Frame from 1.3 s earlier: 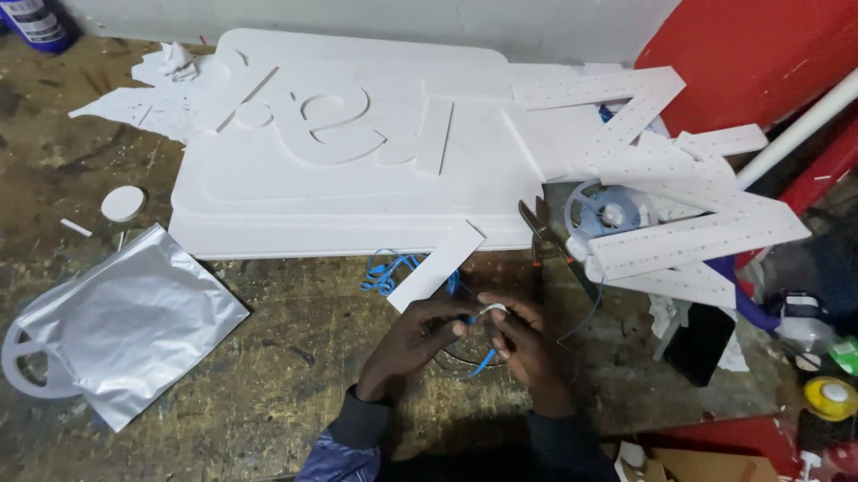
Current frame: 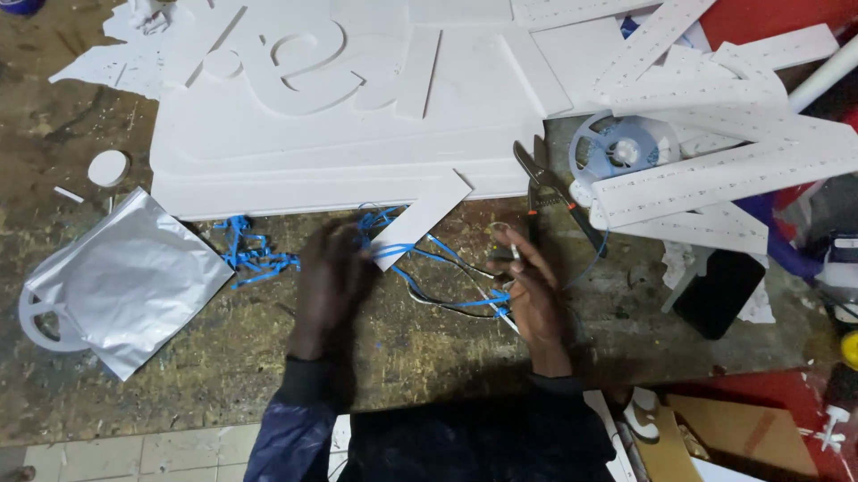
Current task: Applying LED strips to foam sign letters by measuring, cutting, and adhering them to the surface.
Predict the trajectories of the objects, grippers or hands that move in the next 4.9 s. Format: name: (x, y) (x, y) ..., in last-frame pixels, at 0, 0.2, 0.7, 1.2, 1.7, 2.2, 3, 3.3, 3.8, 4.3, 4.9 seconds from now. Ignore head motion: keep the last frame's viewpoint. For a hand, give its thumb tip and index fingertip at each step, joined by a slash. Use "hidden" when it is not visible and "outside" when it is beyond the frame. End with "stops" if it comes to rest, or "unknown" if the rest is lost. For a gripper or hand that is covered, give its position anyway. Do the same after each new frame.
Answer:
white rectangular foam piece: (421, 218) (434, 204) (304, 207) (383, 273) (400, 250) (435, 287) (422, 303) (418, 298) (417, 298) (425, 298) (435, 305)
white LED strip: (499, 305) (502, 297) (520, 285) (506, 268) (513, 280) (514, 266) (510, 272) (508, 267) (507, 266) (514, 268) (517, 274)
left hand: (372, 250)/(362, 226) (436, 226)/(420, 196) (320, 219)/(307, 202) (397, 270)/(371, 256) (468, 341)/(476, 292) (333, 249)/(308, 208) (375, 294)/(370, 272) (382, 292)/(376, 269) (388, 295)/(379, 278) (386, 299)/(395, 284) (398, 282)/(393, 293)
right hand: (515, 267)/(511, 230) (500, 279)/(490, 250) (447, 300)/(458, 274) (441, 291)/(438, 266) (472, 283)/(463, 266) (505, 308)/(499, 296) (444, 308)/(430, 285) (434, 304)/(427, 291) (436, 302)/(428, 291) (441, 304)/(430, 291) (445, 313)/(438, 299)

